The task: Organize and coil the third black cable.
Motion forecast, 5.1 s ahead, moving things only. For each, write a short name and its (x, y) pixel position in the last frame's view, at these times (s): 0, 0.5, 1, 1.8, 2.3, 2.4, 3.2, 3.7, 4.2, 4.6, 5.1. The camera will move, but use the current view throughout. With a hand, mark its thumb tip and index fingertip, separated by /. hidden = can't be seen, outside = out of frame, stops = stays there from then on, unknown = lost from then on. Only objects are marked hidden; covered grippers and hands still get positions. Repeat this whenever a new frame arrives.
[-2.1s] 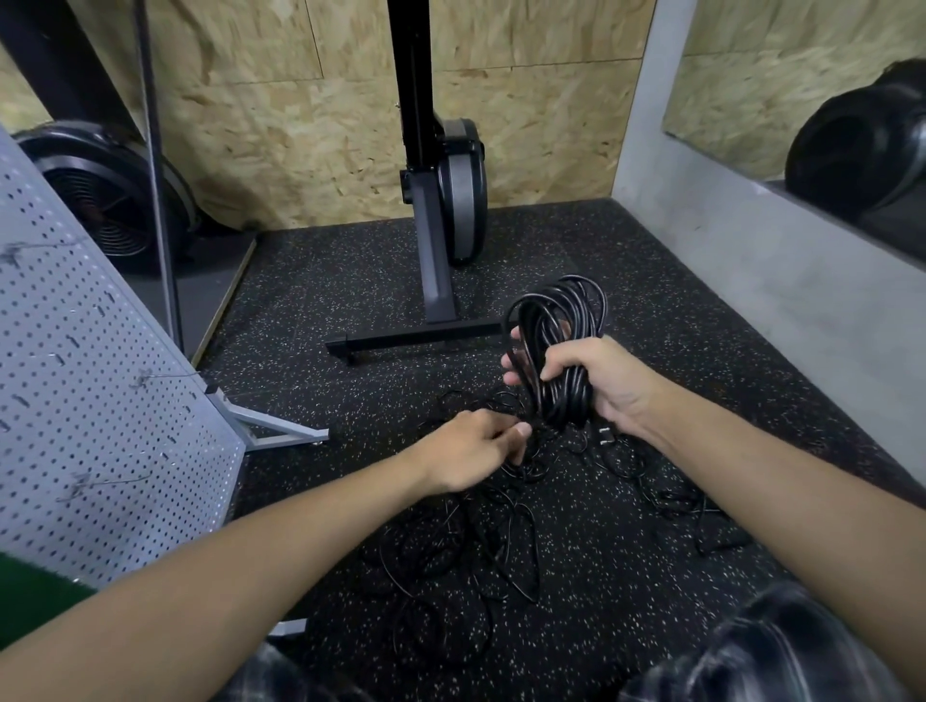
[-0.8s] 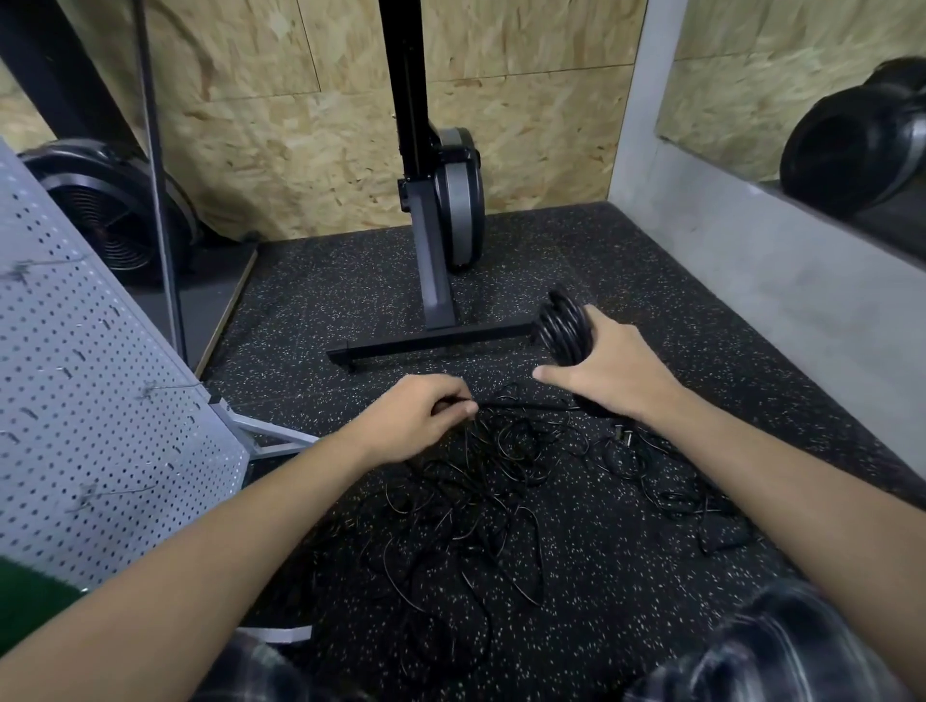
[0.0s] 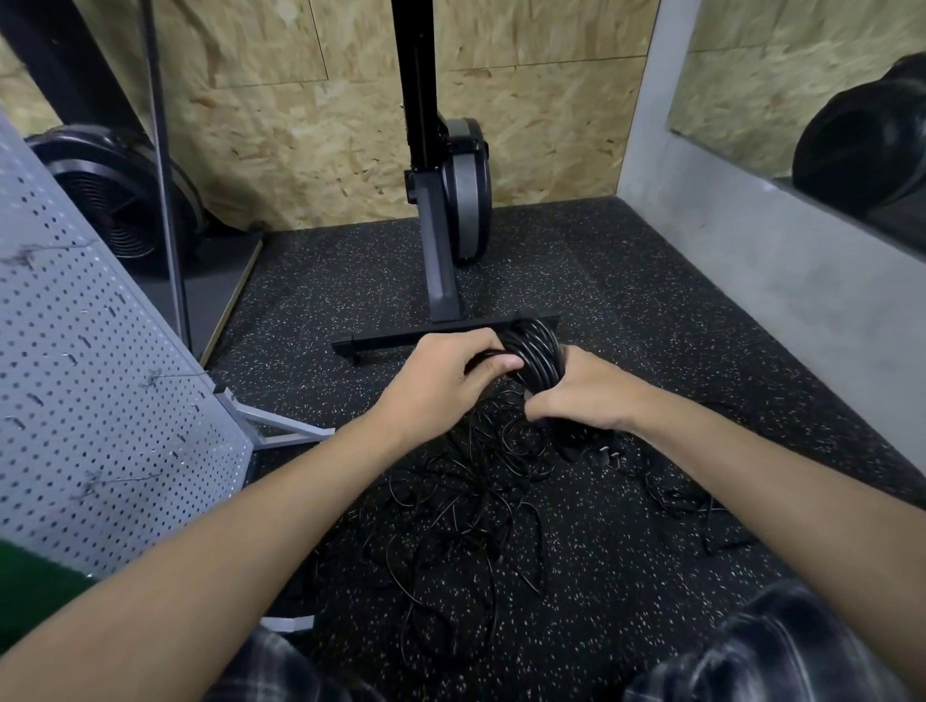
black power cable: (535, 359) (535, 365) (566, 328) (561, 332) (565, 331) (577, 330) (618, 318) (546, 357) (535, 374) (534, 371) (524, 360)
left hand: (513, 358)/(503, 366) (476, 347)/(453, 381) (500, 391)/(495, 431) (545, 437)/(543, 463) (540, 431)/(548, 438) (535, 428)/(546, 427) (478, 425)/(469, 448) (513, 381)/(514, 383) (516, 375)/(516, 377) (489, 380)/(456, 393) (498, 380)/(498, 421)
right hand: (527, 417)/(538, 396) (536, 427)/(516, 418) (539, 373)/(518, 366) (512, 371)/(574, 256) (531, 359)/(546, 274) (545, 359)/(560, 283) (578, 346)/(615, 272) (519, 389)/(522, 299) (487, 431)/(489, 354) (528, 431)/(516, 387) (512, 421)/(495, 352)

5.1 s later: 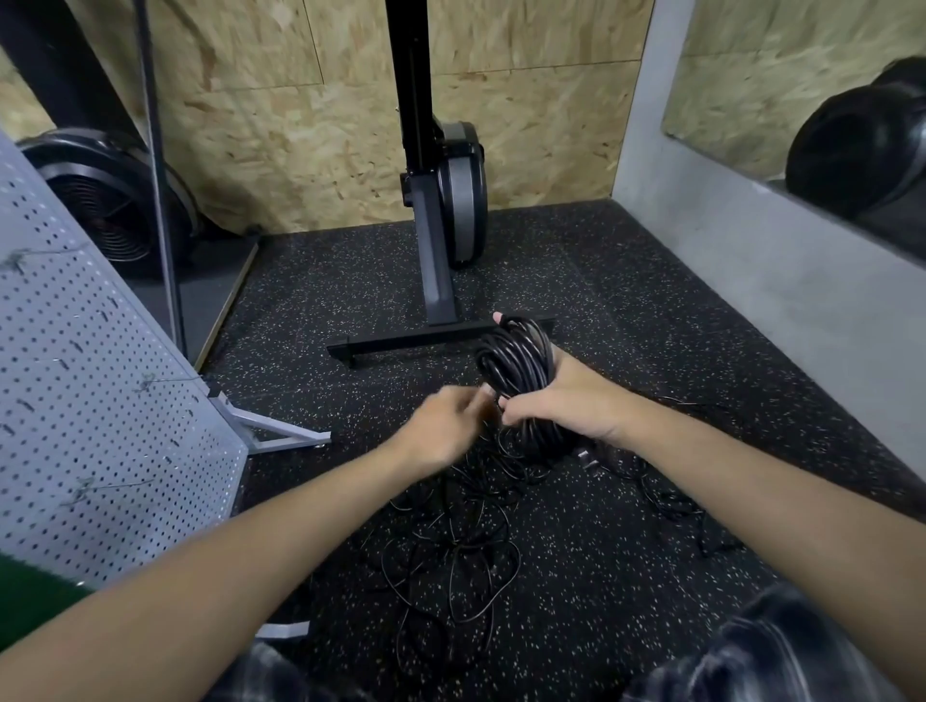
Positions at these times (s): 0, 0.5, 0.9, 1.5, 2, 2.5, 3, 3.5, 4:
black power cable: (518, 363) (513, 359) (520, 352) (535, 333) (541, 332) (550, 348) (524, 372) (541, 370) (530, 364)
left hand: (492, 383)/(493, 424) (500, 409)/(503, 439) (508, 401)/(520, 441) (508, 398)/(529, 399) (527, 455)/(528, 485) (499, 410)/(495, 424) (503, 395)/(498, 416) (489, 380)/(484, 408) (504, 366)/(495, 390)
right hand: (506, 425)/(490, 355) (495, 409)/(488, 333) (500, 398)/(502, 352) (506, 380)/(519, 340) (515, 375)/(529, 284) (519, 395)/(547, 275) (499, 433)/(512, 304) (525, 421)/(520, 312) (510, 421)/(501, 322)

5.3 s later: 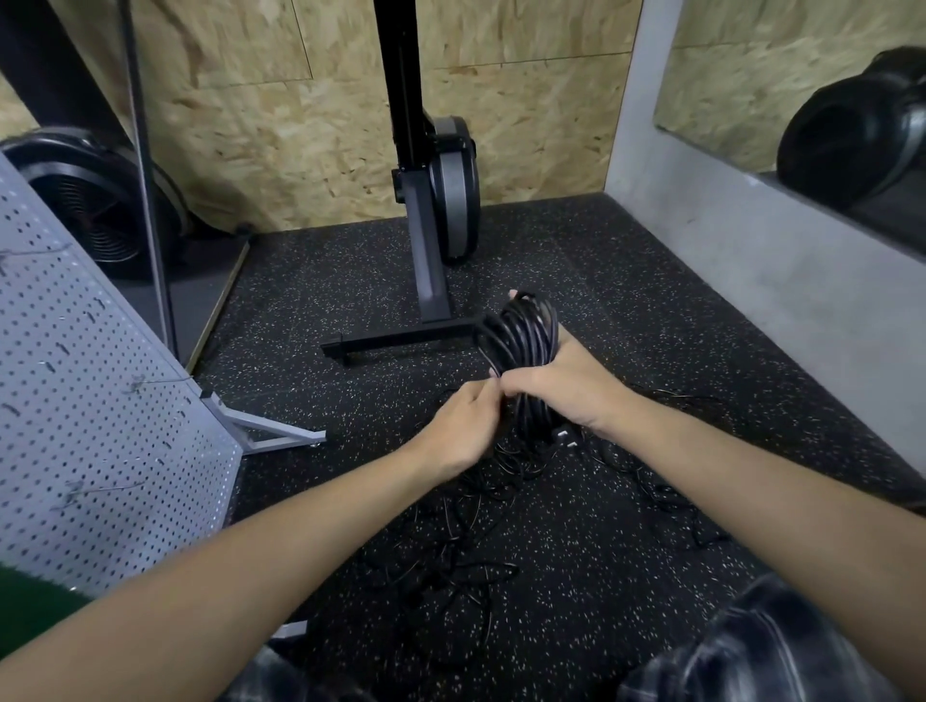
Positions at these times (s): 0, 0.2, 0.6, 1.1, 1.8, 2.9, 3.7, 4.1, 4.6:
black power cable: (521, 340) (511, 353) (515, 341) (564, 311) (565, 315) (533, 333) (539, 324) (547, 337) (509, 367)
left hand: (494, 372)/(513, 414) (499, 409)/(508, 429) (513, 425)/(538, 454) (486, 428)/(478, 448) (489, 410)/(491, 409) (497, 341)/(498, 356) (441, 367)/(442, 397) (424, 326)/(428, 349) (438, 328)/(446, 332)
right hand: (497, 388)/(495, 331) (489, 396)/(485, 319) (497, 393)/(501, 344) (542, 345)/(562, 252) (553, 357)/(560, 253) (489, 395)/(514, 283) (521, 385)/(509, 351) (531, 392)/(529, 370) (506, 422)/(489, 428)

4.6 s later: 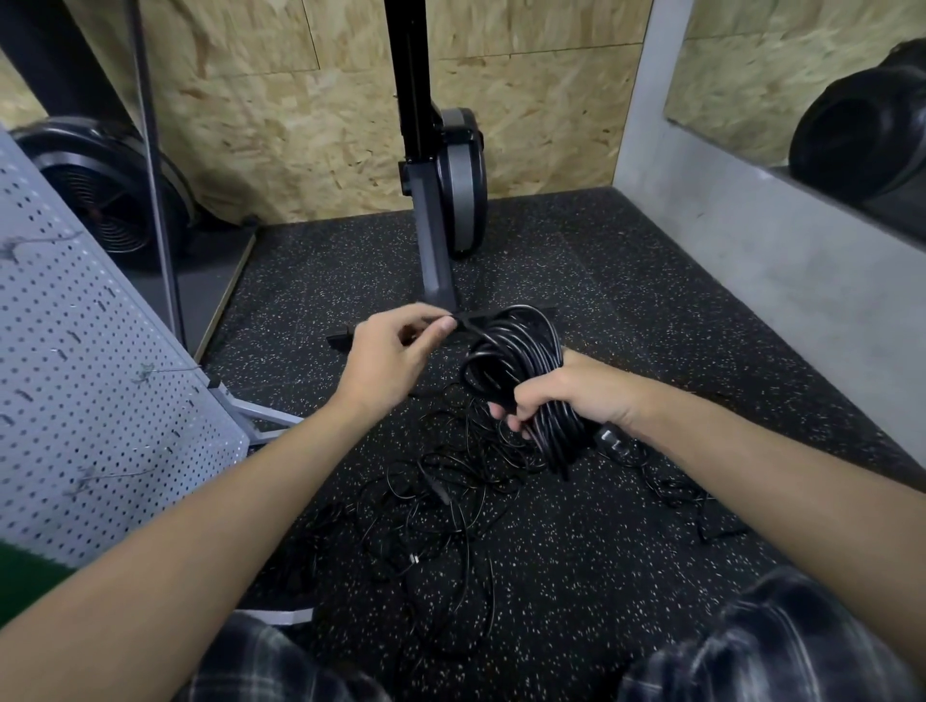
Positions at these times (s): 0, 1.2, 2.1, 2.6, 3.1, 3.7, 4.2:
black power cable: (518, 359) (539, 324) (593, 298) (563, 351) (556, 432) (484, 451) (453, 434)
left hand: (447, 319)/(455, 323) (513, 373)/(525, 382) (489, 412)/(490, 434) (503, 357)/(512, 360) (489, 331)/(496, 329) (486, 377)/(485, 373) (451, 341)/(438, 362)
right hand: (515, 413)/(497, 420) (506, 370)/(519, 347) (578, 341)/(609, 249) (573, 388)/(556, 298) (491, 379)/(522, 426) (507, 517)/(472, 422) (471, 515)/(460, 404)

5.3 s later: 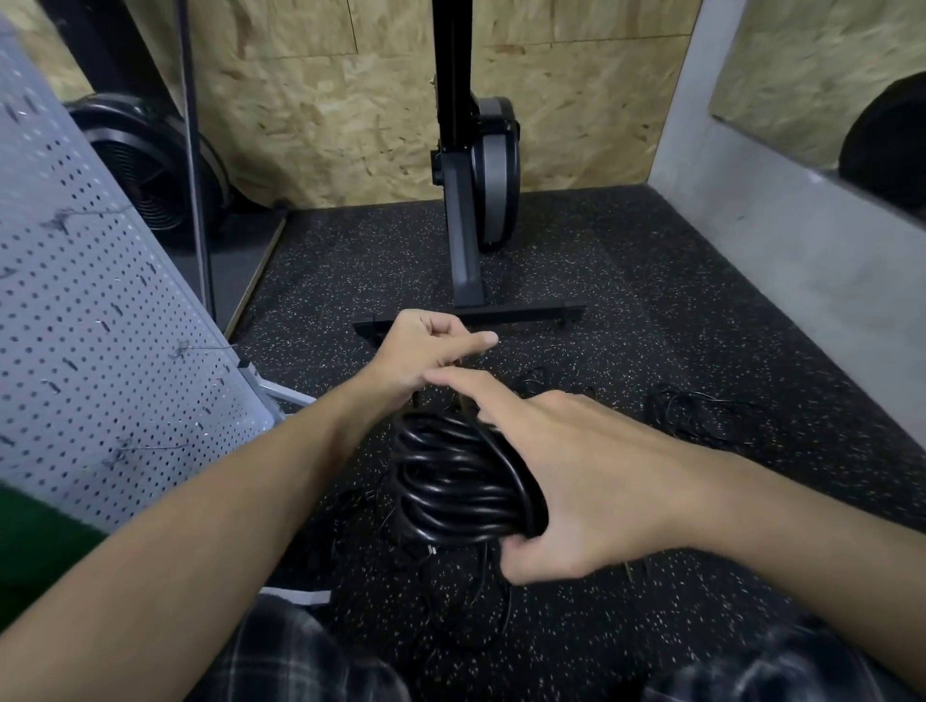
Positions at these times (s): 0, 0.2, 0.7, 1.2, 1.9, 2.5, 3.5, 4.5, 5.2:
black power cable: (460, 479) (469, 447) (565, 324) (566, 356) (533, 442) (521, 418) (534, 395) (532, 426) (546, 414)
left hand: (491, 343)/(463, 366) (506, 367)/(477, 400) (562, 391)/(560, 430) (573, 424)/(547, 416) (575, 412)/(540, 395) (500, 379)/(509, 373) (508, 350)/(525, 347) (535, 373)/(527, 404) (529, 345)/(533, 396)
right hand: (500, 536)/(419, 382) (500, 503)/(429, 323) (559, 360)/(575, 286) (551, 379)/(573, 323) (559, 479)/(552, 437) (545, 465)/(513, 371) (559, 458)/(506, 363) (553, 487)/(504, 400) (553, 454)/(533, 390)

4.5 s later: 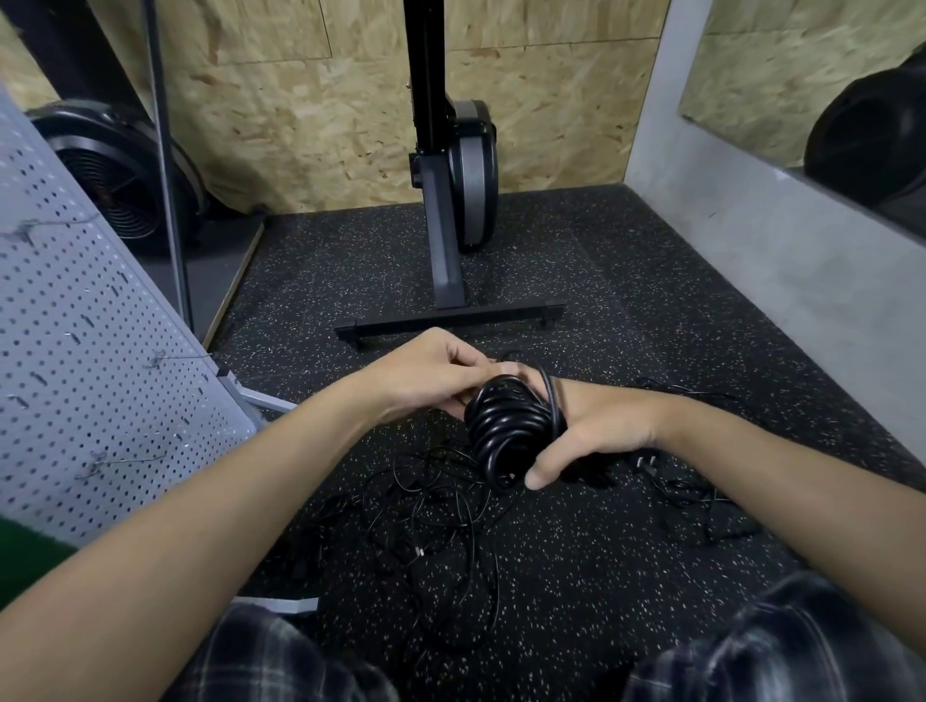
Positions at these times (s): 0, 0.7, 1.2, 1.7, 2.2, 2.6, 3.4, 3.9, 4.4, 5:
black power cable: (509, 423) (523, 411) (527, 388) (525, 409) (519, 418) (523, 416) (523, 412) (532, 404) (519, 401) (516, 394)
left hand: (511, 371)/(504, 401) (503, 344)/(510, 394) (527, 420)/(514, 396) (518, 434)/(506, 416) (512, 453)/(512, 423) (514, 433)/(519, 415) (516, 438)/(527, 400) (519, 413)/(537, 377) (499, 425)/(517, 388) (506, 417)/(513, 382)
right hand: (531, 481)/(481, 399) (531, 450)/(510, 388) (534, 436)/(523, 379) (531, 460)/(525, 417) (524, 470)/(520, 417) (530, 460)/(518, 425) (538, 462)/(524, 423) (532, 453)/(525, 423) (530, 453)/(516, 393) (527, 443)/(513, 396)

